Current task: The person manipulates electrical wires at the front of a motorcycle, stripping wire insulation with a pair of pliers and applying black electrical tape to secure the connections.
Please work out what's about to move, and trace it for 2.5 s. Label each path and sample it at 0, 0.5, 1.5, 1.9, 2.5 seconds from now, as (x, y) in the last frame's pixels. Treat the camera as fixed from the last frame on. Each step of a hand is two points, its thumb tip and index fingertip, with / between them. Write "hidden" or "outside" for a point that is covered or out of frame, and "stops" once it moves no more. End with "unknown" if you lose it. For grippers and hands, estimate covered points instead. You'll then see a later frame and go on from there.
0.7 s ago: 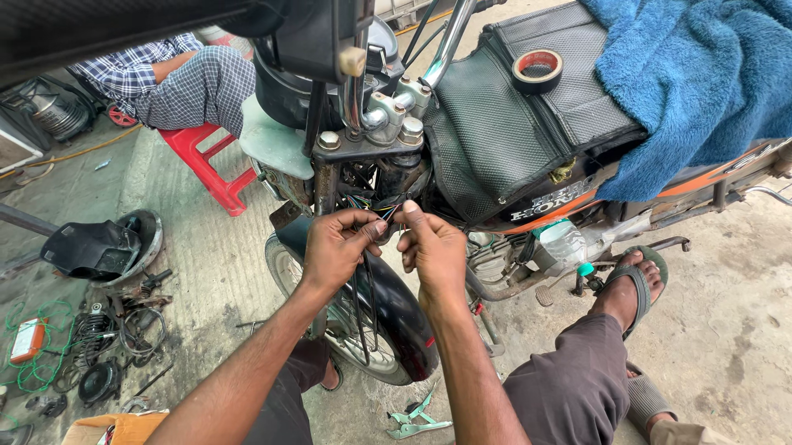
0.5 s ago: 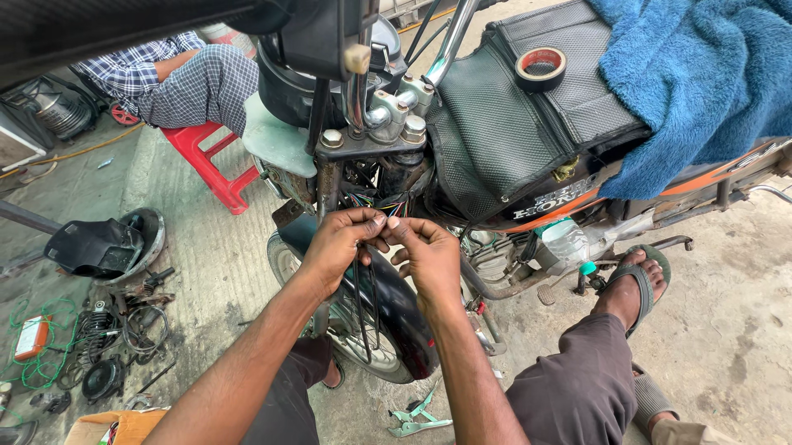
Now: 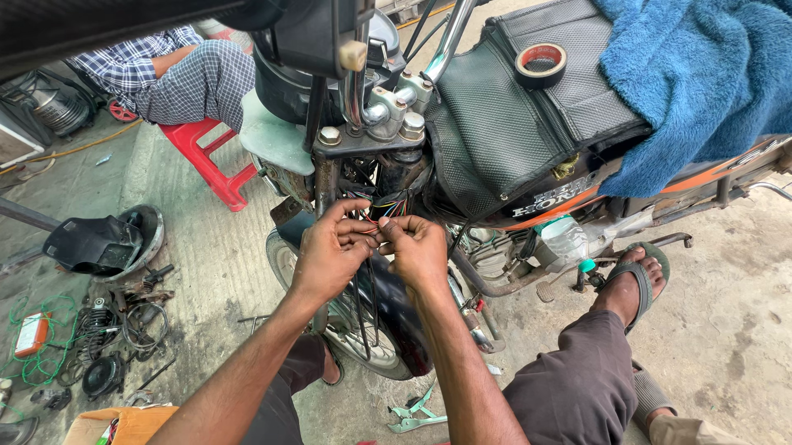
left hand: (369, 240)/(372, 212) (373, 239)/(365, 219) (363, 262)/(375, 259) (368, 224)/(375, 223) (360, 224)/(367, 215)
right hand: (382, 218)/(382, 227) (387, 217)/(388, 229) (389, 210)/(397, 233) (389, 217)/(387, 243) (403, 242)/(408, 240)

